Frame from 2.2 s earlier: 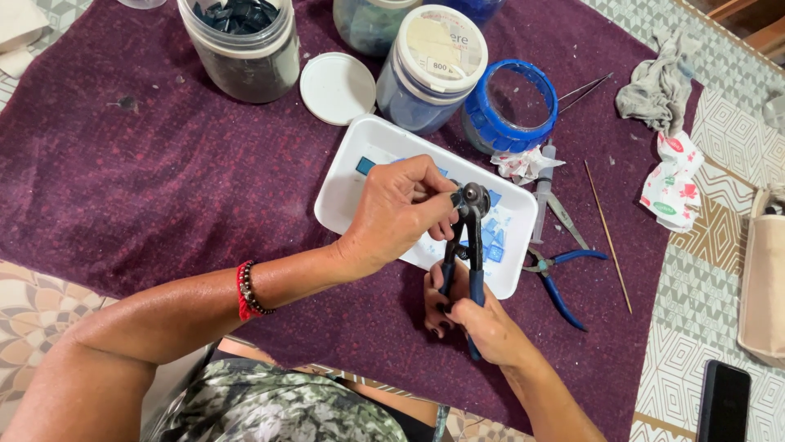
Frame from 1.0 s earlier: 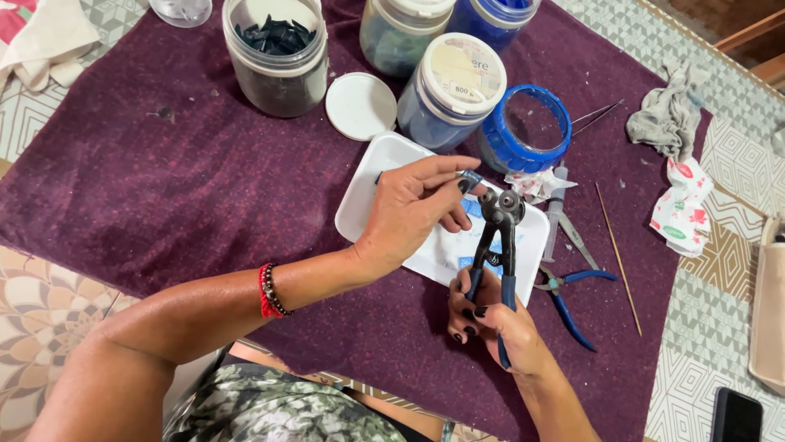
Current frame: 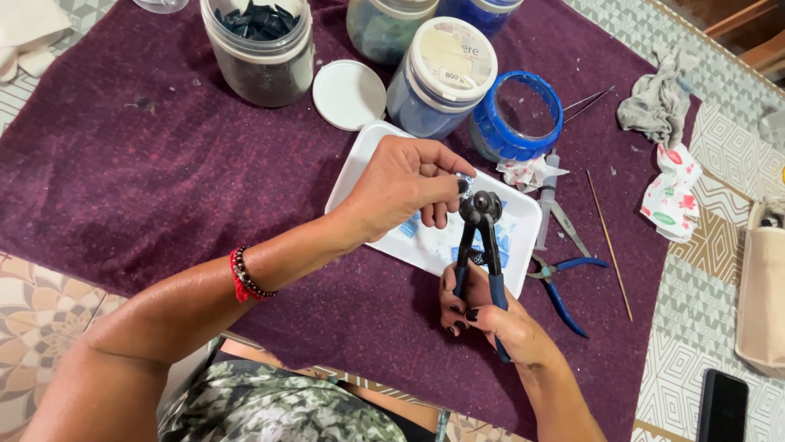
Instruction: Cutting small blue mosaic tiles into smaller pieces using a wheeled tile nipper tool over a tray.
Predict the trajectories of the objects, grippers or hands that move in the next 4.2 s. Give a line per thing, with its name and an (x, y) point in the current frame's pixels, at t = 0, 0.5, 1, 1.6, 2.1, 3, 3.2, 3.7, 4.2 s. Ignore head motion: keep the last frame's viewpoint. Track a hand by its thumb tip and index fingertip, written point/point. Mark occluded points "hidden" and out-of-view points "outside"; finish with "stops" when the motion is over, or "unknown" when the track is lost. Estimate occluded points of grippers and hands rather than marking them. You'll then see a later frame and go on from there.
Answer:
right hand: (473, 323)/(451, 296) (469, 319)/(450, 296) (461, 309)/(453, 297) (466, 319)/(448, 298) (468, 317)/(444, 295) (466, 315)/(446, 294) (461, 317)/(444, 293) (460, 313)/(453, 297) (465, 318)/(449, 297)

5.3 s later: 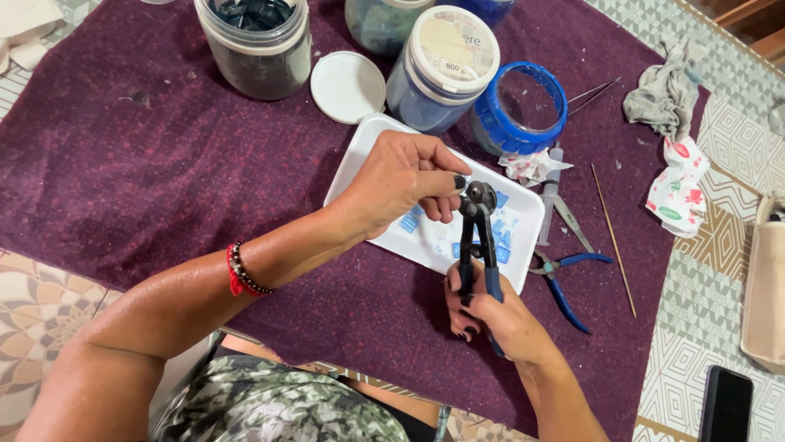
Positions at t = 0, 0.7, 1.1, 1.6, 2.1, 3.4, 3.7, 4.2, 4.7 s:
small blue mosaic tile: (466, 183) (477, 181) (469, 189) (474, 185) (472, 193) stops
left hand: (456, 188)/(467, 179) (469, 191)/(465, 179) (458, 195)/(459, 182) (458, 196)/(458, 175) (464, 203)/(460, 193) (461, 207)/(458, 198) (467, 207)/(460, 195) (465, 209)/(459, 202) (468, 212)/(461, 204)
right hand: (464, 307)/(456, 291) (473, 298)/(453, 277) (467, 311)/(450, 290) (471, 298)/(460, 283) (459, 305)/(443, 287) (450, 300)/(444, 290) (458, 299)/(446, 287) (453, 302)/(440, 288) (456, 315)/(440, 290)

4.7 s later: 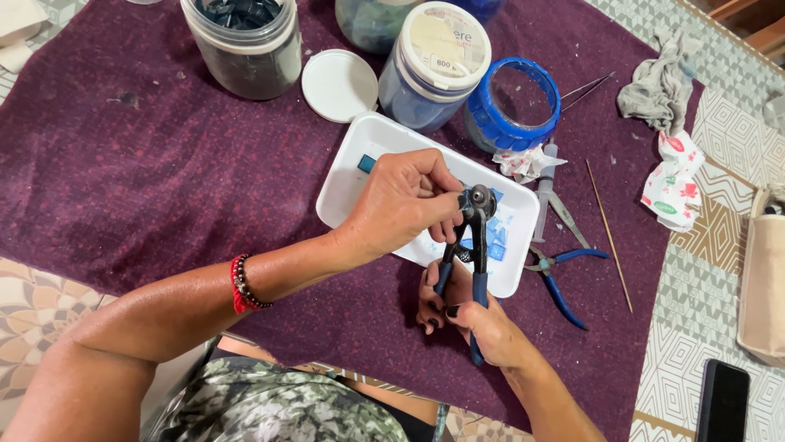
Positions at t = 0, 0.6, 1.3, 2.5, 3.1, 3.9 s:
wheeled tile nipper with blue handles: (465, 254) (464, 254) (462, 254) (473, 246) (492, 240) (489, 243)
small blue mosaic tile: (465, 196) (463, 196) (462, 195) (467, 184) (452, 165) (470, 199)
left hand: (461, 210)/(453, 202) (457, 205)/(451, 202) (455, 206)/(450, 202) (466, 195)/(455, 184) (449, 173)/(450, 155) (465, 204)/(459, 188)
right hand: (450, 314)/(434, 289) (453, 320)/(437, 292) (447, 316)/(433, 289) (455, 302)/(446, 284) (468, 298)/(458, 273) (465, 301)/(457, 278)

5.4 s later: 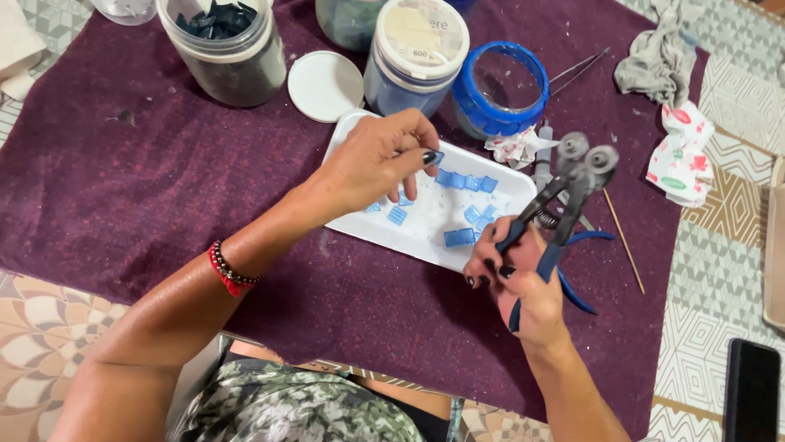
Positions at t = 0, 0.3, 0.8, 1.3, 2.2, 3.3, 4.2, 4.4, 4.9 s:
wheeled tile nipper with blue handles: (548, 220) (552, 215) (552, 217) (551, 215) (559, 210) (481, 220) (503, 214) (498, 219) (476, 229)
small blue mosaic tile: (435, 157) (443, 166) (453, 168) (448, 166) (448, 166) (448, 166) hidden hidden hidden
small blue mosaic tile: (397, 215) (397, 215) (397, 215) (397, 215) (397, 215) hidden (436, 153) (435, 164) (437, 161)
left hand: (426, 155)/(435, 152) (430, 161)/(441, 160) (442, 159)/(448, 164) (431, 152)/(434, 151) (390, 192)/(408, 189) (393, 216)/(397, 214) (432, 155)/(446, 165) (426, 161)/(444, 161) (427, 157)/(427, 154)
right hand: (501, 276)/(495, 239) (504, 264)/(503, 233) (504, 262)/(502, 235) (502, 261)/(502, 231) (510, 257)/(511, 228) (474, 285)/(455, 261) (499, 274)/(479, 255) (497, 276)/(475, 263) (480, 288)/(459, 272)

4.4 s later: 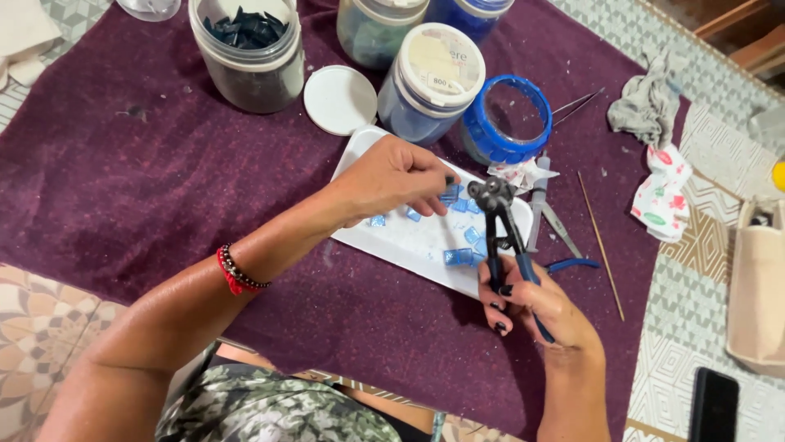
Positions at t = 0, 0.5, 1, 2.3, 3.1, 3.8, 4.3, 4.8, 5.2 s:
wheeled tile nipper with blue handles: (504, 243) (483, 252) (475, 255) (471, 253) (474, 256) (479, 253) (475, 254) (472, 256) (468, 257)
left hand: (444, 185)/(460, 185) (444, 180)/(444, 177) (442, 196)/(451, 190) (439, 198)/(452, 194) (441, 201)/(453, 196) (455, 197)/(456, 191) (456, 207)/(453, 193) stops
right hand: (500, 298)/(479, 284) (485, 308)/(464, 291) (473, 308)/(452, 292) (468, 310)/(453, 299) (470, 312)/(455, 299) (474, 305)/(455, 292) (463, 309)/(443, 290) (454, 310)/(449, 294) (458, 314)/(447, 296)

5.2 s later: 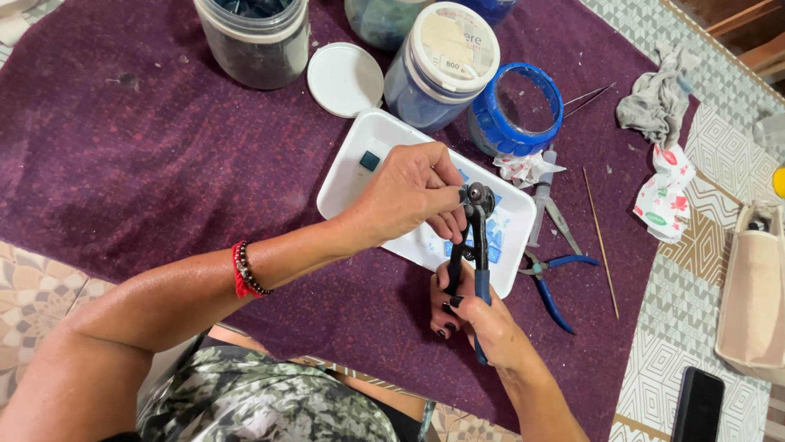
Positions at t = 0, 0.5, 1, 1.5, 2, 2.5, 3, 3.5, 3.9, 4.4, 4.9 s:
wheeled tile nipper with blue handles: (469, 252) (468, 252) (471, 253) (471, 255) (473, 255) (473, 251) (499, 246) (502, 243) (493, 247) (480, 252) (474, 252)
small blue mosaic tile: (465, 193) (465, 194) (465, 193) (467, 195) (470, 196) (468, 193) (475, 179) (472, 171) (475, 188) stops
left hand: (457, 201)/(455, 188) (457, 204)/(457, 189) (457, 203)/(457, 189) (458, 205)/(460, 193) (459, 202)/(459, 193) (460, 200)/(458, 194) (472, 179)/(485, 154) (470, 171)/(468, 171) (470, 192)/(467, 177) (462, 199)/(462, 190) (467, 201)/(459, 191)
right hand: (456, 310)/(446, 290) (458, 318)/(445, 289) (463, 320)/(443, 292) (465, 324)/(446, 292) (465, 325)/(445, 293) (460, 317)/(451, 293) (479, 305)/(459, 275) (480, 302)/(465, 272) (472, 306)/(458, 280) (465, 311)/(443, 284) (455, 308)/(449, 290)

